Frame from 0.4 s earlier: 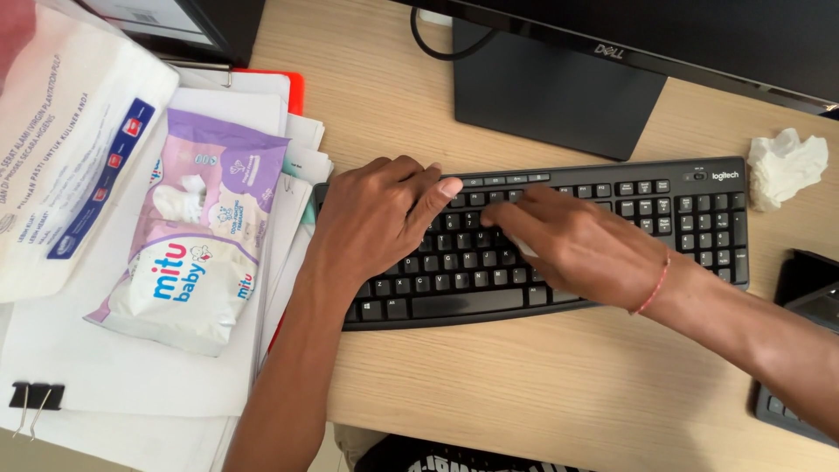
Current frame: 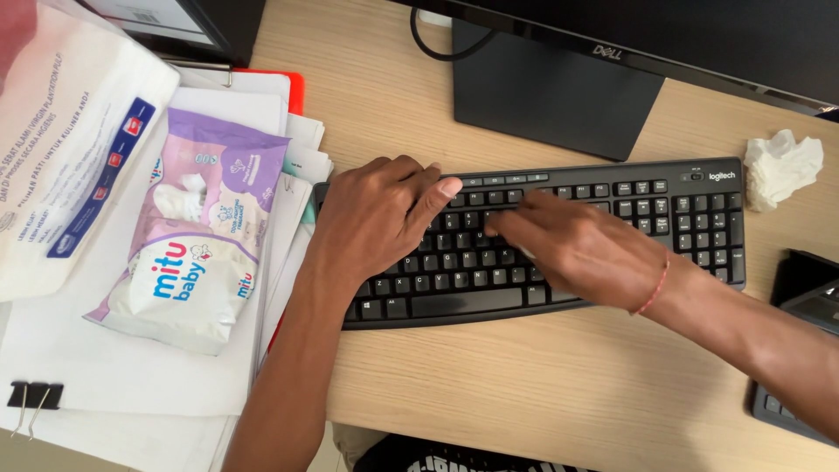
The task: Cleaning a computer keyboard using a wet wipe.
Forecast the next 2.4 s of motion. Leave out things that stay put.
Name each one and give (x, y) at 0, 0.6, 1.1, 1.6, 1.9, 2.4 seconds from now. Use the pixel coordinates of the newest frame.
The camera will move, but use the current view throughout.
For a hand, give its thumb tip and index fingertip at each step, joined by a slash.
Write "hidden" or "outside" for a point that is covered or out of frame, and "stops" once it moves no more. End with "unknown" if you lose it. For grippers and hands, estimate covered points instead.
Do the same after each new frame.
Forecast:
small folded white wet wipe: (527, 253) hidden hidden hidden (515, 227) hidden
right hand: (539, 239)/(496, 223) (539, 238)/(495, 219) (546, 243)/(498, 229) (527, 234)/(500, 215) (509, 235)/(502, 206) (514, 235)/(493, 228)

